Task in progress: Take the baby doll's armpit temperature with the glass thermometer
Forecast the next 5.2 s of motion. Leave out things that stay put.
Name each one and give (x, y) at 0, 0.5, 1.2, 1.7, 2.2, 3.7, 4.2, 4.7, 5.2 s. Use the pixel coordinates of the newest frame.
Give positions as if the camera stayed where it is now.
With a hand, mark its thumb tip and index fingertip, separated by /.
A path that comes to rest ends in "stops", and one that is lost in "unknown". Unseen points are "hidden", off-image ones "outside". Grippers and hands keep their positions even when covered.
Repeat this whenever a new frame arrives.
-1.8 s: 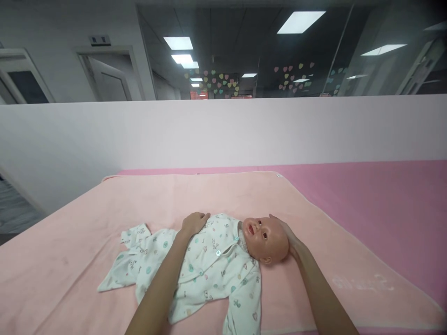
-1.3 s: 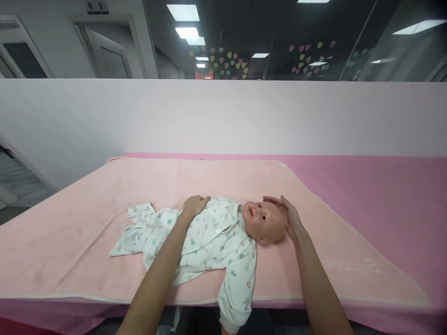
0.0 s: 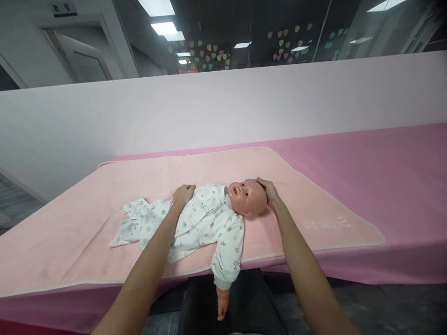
left hand: (194, 186)/(194, 191) (194, 187)/(195, 191) (195, 187)/(195, 192) (194, 187)/(195, 192) (195, 187)/(195, 192) (195, 186)/(197, 191) (194, 186)/(197, 187) (124, 301)/(129, 291) (172, 281)/(177, 275)

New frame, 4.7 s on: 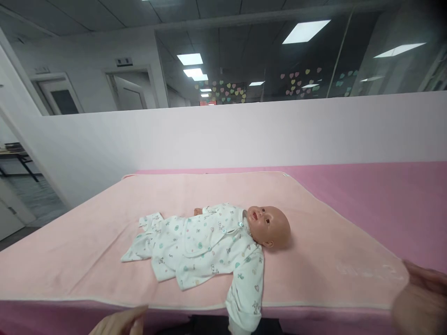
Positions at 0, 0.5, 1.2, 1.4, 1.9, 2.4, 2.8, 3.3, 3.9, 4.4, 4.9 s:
glass thermometer with blue end: hidden hidden hidden hidden hidden hidden hidden hidden (227, 199) (222, 186) (228, 184)
white patterned baby onesie: (206, 245) (206, 245) (199, 245) (200, 243) (211, 251) stops
left hand: (136, 324)/(143, 312) (189, 309)/(194, 302) (239, 232)/(237, 227) (231, 223)/(232, 223) (222, 218)/(225, 219) (222, 221)/(225, 220) (221, 221)/(225, 219) (222, 221)/(225, 220) (225, 225)/(225, 221) (228, 231)/(228, 223) (226, 230)/(227, 221)

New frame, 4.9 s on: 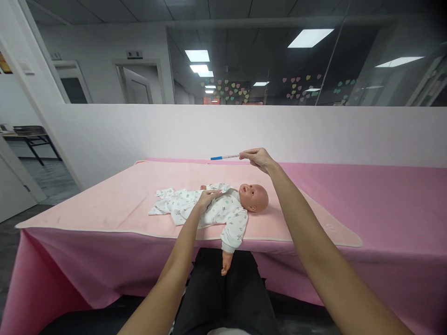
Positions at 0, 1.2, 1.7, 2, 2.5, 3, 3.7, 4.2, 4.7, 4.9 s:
glass thermometer with blue end: (226, 157) (239, 190) (265, 220) stops
left hand: (222, 194)/(223, 191) (222, 193)/(222, 191) (222, 193)/(222, 190) (221, 192)/(221, 190) (219, 189)/(219, 188) (226, 188)/(226, 190) (230, 186)/(231, 186) (232, 193)/(235, 191) (231, 193)/(232, 193) (231, 192)/(231, 194)
right hand: (240, 155)/(240, 156) (253, 188)/(250, 185) (276, 217)/(274, 215) (276, 220)/(274, 218) (263, 181)/(260, 177) (230, 199)/(228, 193) (238, 200)/(231, 192) (238, 196)/(232, 196) stops

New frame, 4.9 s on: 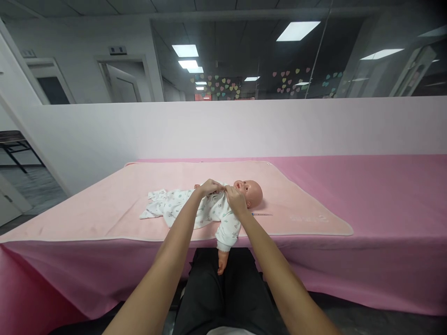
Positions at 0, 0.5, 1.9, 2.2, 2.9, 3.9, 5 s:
left hand: (224, 190)/(224, 193) (223, 193)/(226, 193) (212, 201)/(217, 193) (209, 200)/(212, 193) (214, 199)/(213, 201) (214, 205)/(216, 203) (217, 205)/(216, 202)
right hand: (230, 191)/(227, 192) (232, 193)/(229, 195) (220, 197)/(220, 198) (216, 200)/(216, 200) (216, 198)/(218, 198) (219, 199)/(218, 200) (218, 198)/(219, 194)

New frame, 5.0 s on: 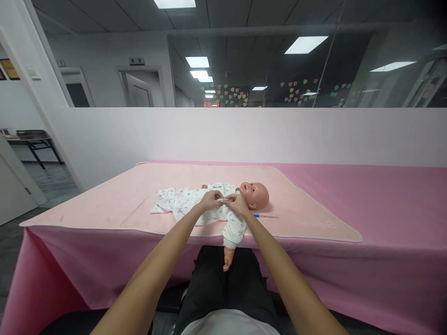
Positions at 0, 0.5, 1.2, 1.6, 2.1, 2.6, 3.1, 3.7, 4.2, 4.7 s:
left hand: (224, 203)/(223, 200) (222, 204)/(223, 201) (221, 206)/(222, 203) (223, 204)/(222, 201) (221, 204)/(220, 200) (219, 201)/(221, 200) (218, 199)/(221, 198) (219, 199)/(222, 199) (204, 208)/(210, 207) (208, 206)/(213, 205)
right hand: (225, 197)/(226, 194) (225, 196)/(225, 194) (223, 201)/(224, 201) (224, 196)/(224, 195) (222, 199)/(222, 200) (226, 200)/(225, 197) (224, 200)/(224, 198) (227, 199)/(226, 198) (209, 203)/(207, 203) (215, 210)/(214, 208)

